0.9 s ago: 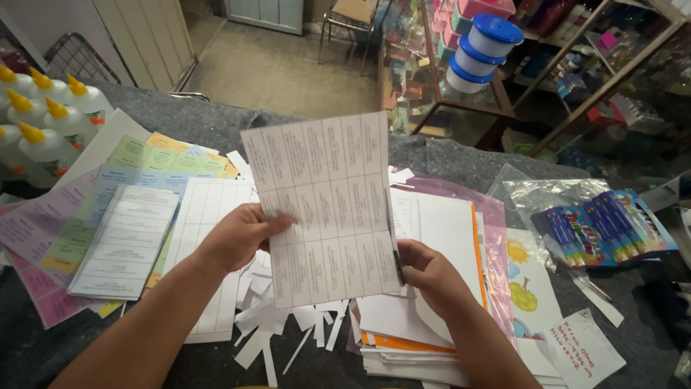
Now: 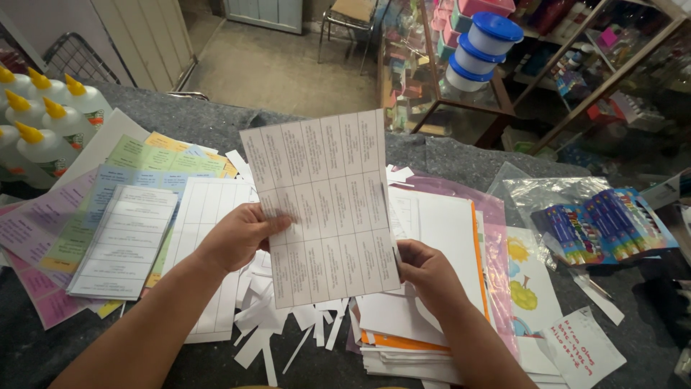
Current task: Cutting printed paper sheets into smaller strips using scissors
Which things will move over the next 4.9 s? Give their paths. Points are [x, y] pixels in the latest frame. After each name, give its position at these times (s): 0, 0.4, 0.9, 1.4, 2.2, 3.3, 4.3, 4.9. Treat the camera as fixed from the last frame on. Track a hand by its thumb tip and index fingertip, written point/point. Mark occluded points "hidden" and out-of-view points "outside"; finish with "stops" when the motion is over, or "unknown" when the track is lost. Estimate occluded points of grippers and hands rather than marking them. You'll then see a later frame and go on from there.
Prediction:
white sheet with printed text grid: [325, 207] [331, 223] [330, 221] [332, 228] [335, 237] [339, 246] [318, 232] [316, 240]
black-handled scissors: [397, 255] [397, 253] [396, 248] [396, 247] [399, 240] [403, 237] [443, 241] [440, 239]
thin white paper strip: hidden hidden hidden hidden [399, 242] [400, 270] [456, 294] [454, 304]
left hand: [291, 217]/[296, 220] [295, 228]/[300, 232] [295, 227]/[300, 231] [297, 229]/[302, 236] [298, 237]/[302, 243] [301, 245]/[305, 250] [291, 231]/[286, 229] [278, 228]/[255, 208]
right hand: [386, 270]/[382, 251] [389, 264]/[382, 239] [384, 258]/[383, 238] [385, 258]/[383, 238] [388, 247]/[387, 228] [391, 241]/[392, 224] [451, 264]/[460, 257] [448, 263]/[457, 256]

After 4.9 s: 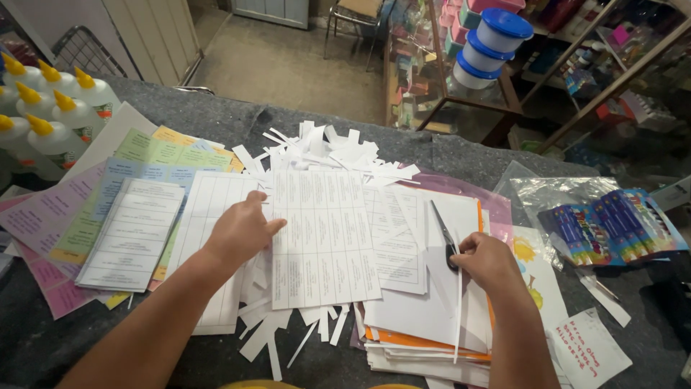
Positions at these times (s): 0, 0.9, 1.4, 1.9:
black-handled scissors: [447, 238] [449, 241] [452, 255] [452, 255]
left hand: [285, 223]/[262, 203] [323, 241]/[309, 193] [359, 309]/[362, 226] [278, 208]/[311, 173]
right hand: [454, 262]/[463, 255] [442, 256]/[463, 236] [362, 273]/[365, 223] [449, 246]/[427, 197]

